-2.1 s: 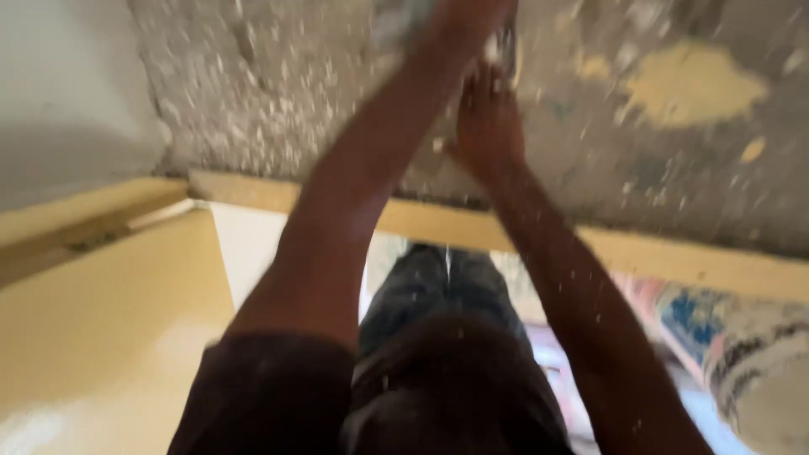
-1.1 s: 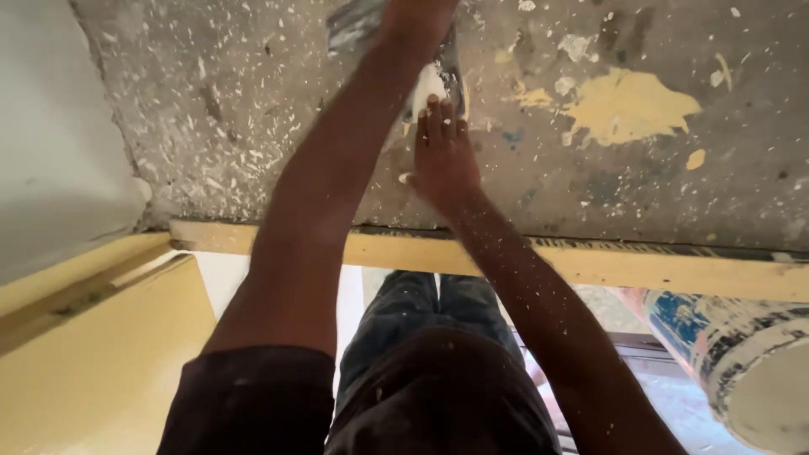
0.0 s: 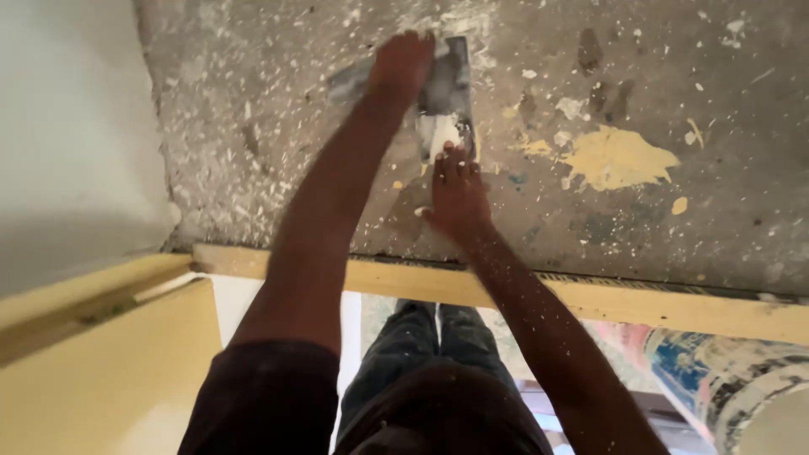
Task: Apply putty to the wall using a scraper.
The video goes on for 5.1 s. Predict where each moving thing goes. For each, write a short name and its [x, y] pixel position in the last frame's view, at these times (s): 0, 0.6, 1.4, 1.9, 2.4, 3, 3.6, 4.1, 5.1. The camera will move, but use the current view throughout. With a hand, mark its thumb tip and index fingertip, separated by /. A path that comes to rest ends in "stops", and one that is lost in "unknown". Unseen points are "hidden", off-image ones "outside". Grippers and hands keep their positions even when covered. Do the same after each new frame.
rectangular metal scraper blade: [445, 101] [439, 115] [500, 170] [462, 171] [470, 165] [479, 156] [477, 156] [496, 142] [470, 145]
metal scraper with dark grip: [363, 77] [267, 346] [254, 377] [314, 279] [395, 201] [404, 187] [395, 173] [416, 172] [482, 180]
left hand: [417, 61]/[421, 49] [271, 349]/[271, 321] [257, 386]/[254, 363] [310, 299]/[314, 266] [449, 199]/[458, 179] [471, 169]/[463, 160] [468, 133]/[454, 130] [472, 163]/[470, 151] [484, 206]/[481, 196]
right hand: [421, 215]/[443, 156] [436, 171]/[474, 148] [528, 160]/[529, 144] [453, 200]/[461, 188] [467, 238]/[465, 212] [468, 235]/[472, 205] [467, 234]/[472, 206] [474, 228]/[481, 199] [486, 243]/[491, 208]

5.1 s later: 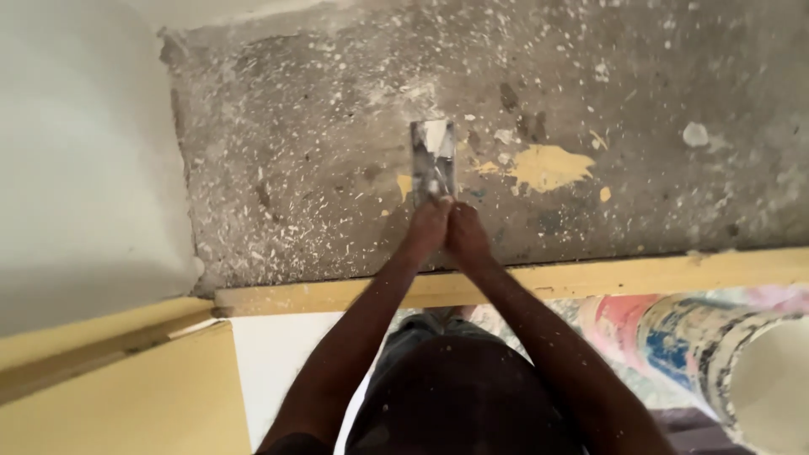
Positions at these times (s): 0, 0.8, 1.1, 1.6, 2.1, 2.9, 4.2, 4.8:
rectangular metal scraper blade: [432, 158] [432, 158] [432, 158] [439, 165] [443, 169] [446, 176] [442, 163] [437, 160]
metal scraper with dark grip: [439, 183] [529, 226] [522, 228] [486, 210] [496, 194] [498, 151] [475, 177] [483, 191]
left hand: [443, 204]/[442, 200] [395, 262]/[400, 252] [418, 249]/[423, 224] [442, 242]/[444, 206] [445, 246]/[446, 203] [448, 254]/[447, 209] [447, 249]/[447, 206] [441, 243]/[441, 204]
right hand: [447, 231]/[447, 202] [553, 215]/[537, 206] [519, 211]/[529, 202] [446, 206]/[430, 184] [453, 182]/[446, 163] [459, 152]/[455, 138] [439, 179]/[427, 161] [449, 185]/[441, 168]

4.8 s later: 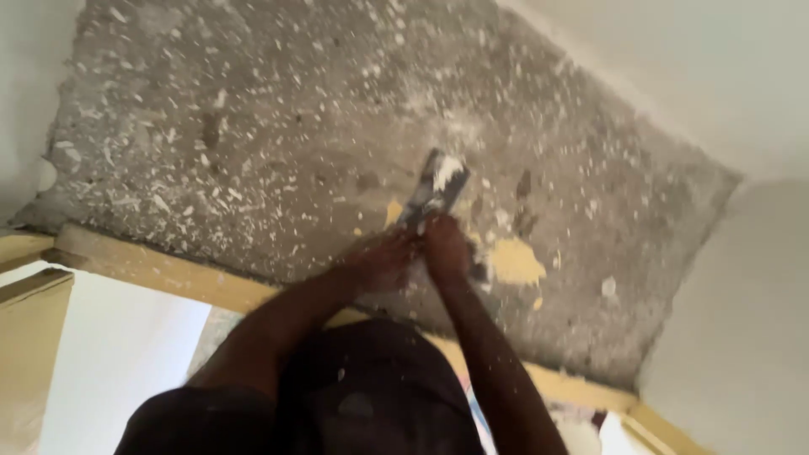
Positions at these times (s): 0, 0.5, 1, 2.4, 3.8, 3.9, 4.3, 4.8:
metal scraper with dark grip: [474, 259] [488, 242] [491, 216] [479, 240] [484, 235] [495, 219] [493, 212] [483, 224]
right hand: [441, 231]/[443, 210] [439, 212]/[436, 186] [443, 194]/[443, 177] [440, 207]/[442, 188] [452, 199]/[452, 180] [453, 194]/[456, 177] [453, 186]/[452, 168] [447, 184]/[447, 163]

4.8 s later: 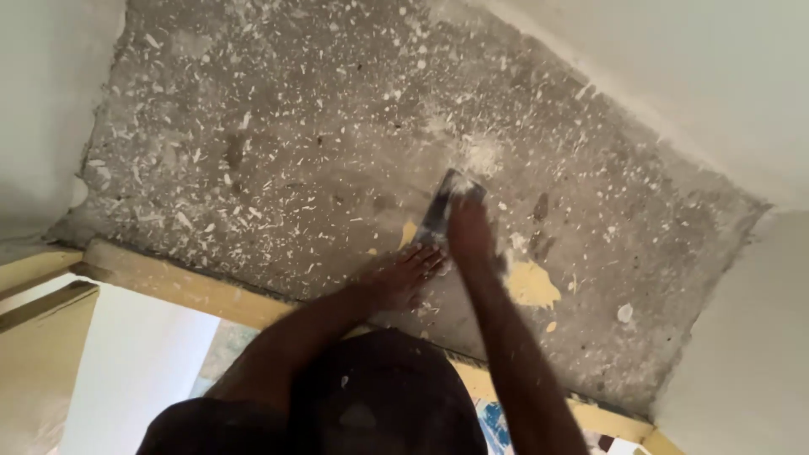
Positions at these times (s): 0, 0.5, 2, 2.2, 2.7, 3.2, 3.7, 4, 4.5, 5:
rectangular metal scraper blade: [442, 211] [440, 216] [448, 198] [437, 187] [488, 249] [569, 336] [635, 329] [643, 341] [589, 396] [615, 316]
metal scraper with dark grip: [497, 250] [498, 246] [506, 318] [526, 337] [558, 361] [552, 322] [613, 393] [611, 406] [752, 362] [642, 394]
left hand: [423, 307]/[444, 266] [421, 307]/[443, 266] [433, 218]/[417, 182] [423, 200]/[401, 168] [481, 256]/[472, 244] [567, 352]/[561, 321] [571, 365]/[632, 311] [588, 384]/[621, 328] [527, 418]/[585, 376] [582, 350]/[594, 281]
right hand: [463, 209]/[464, 189] [463, 214]/[465, 200] [506, 324]/[513, 315] [525, 343]/[527, 340] [569, 366]/[569, 350] [552, 330]/[561, 300] [596, 399]/[613, 405] [604, 423]/[635, 425] [750, 378]/[752, 362] [641, 415]/[643, 383]

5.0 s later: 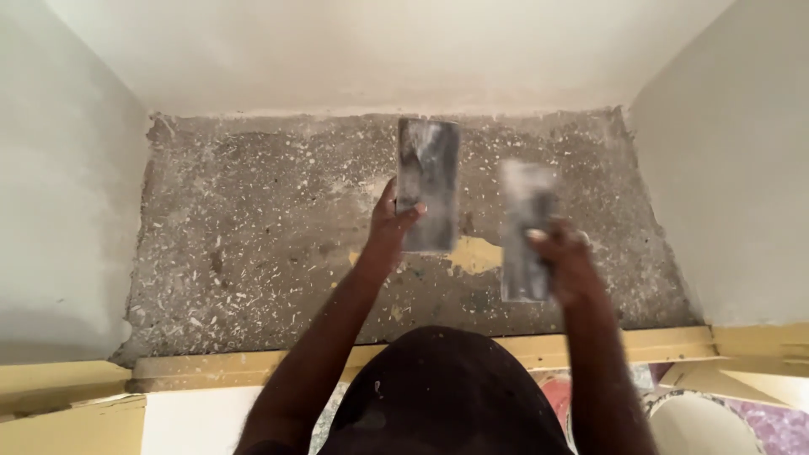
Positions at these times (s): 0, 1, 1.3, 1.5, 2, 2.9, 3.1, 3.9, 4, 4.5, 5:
rectangular metal scraper blade: [429, 185] [449, 195] [410, 210] [401, 241] [367, 236] [364, 224] [365, 221] [383, 243] [387, 231] [364, 224] [355, 231]
metal scraper with dark grip: [528, 230] [439, 253] [554, 157] [553, 230] [533, 270] [358, 243] [356, 239] [351, 207] [356, 224] [360, 229] [343, 208]
left hand: [420, 214]/[407, 177] [433, 217]/[456, 232] [396, 222]/[412, 227] [383, 245]/[390, 244] [345, 222]/[360, 227] [407, 261]/[412, 244] [404, 257]/[412, 245] [441, 281]/[450, 264] [440, 279]/[450, 266] [420, 266]/[432, 252] [381, 285]/[393, 269]
right hand: [534, 243]/[530, 225] [460, 243]/[457, 242] [564, 175]/[570, 165] [551, 231]/[562, 229] [529, 277]/[537, 272] [371, 251]/[360, 239] [371, 239]/[363, 228] [360, 222]/[354, 207] [366, 230]/[359, 216] [370, 232]/[361, 218] [351, 225]/[345, 209]

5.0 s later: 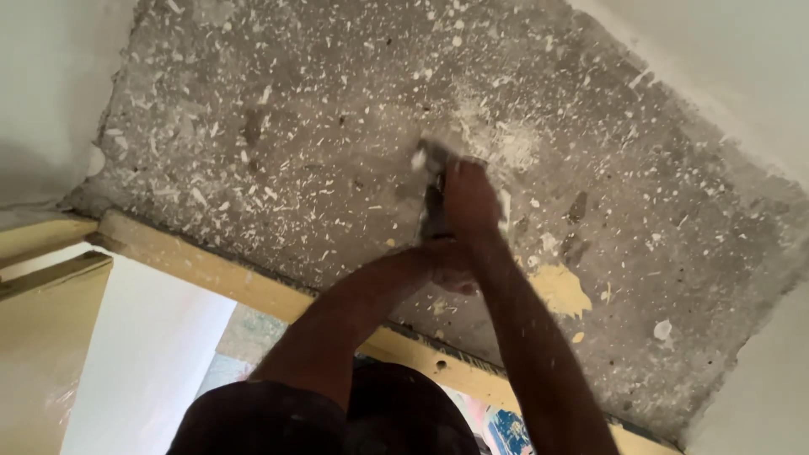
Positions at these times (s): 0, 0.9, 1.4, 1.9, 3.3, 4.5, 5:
rectangular metal scraper blade: [439, 209] [460, 188] [452, 178] [448, 203] [434, 219] [455, 179] [454, 177]
metal scraper with dark grip: [445, 168] [437, 193] [442, 194] [469, 156] [524, 287] [425, 230] [435, 212]
left hand: [435, 312]/[458, 298] [413, 320]/[438, 301] [488, 292]/[512, 273] [490, 292]/[516, 275] [420, 222]/[395, 184] [450, 272]/[447, 244] [449, 278]/[444, 241]
right hand: [440, 200]/[447, 173] [443, 208]/[446, 188] [457, 213]/[458, 193] [486, 184]/[482, 166] [526, 299]/[530, 286] [435, 228]/[434, 210] [451, 212]/[449, 193]

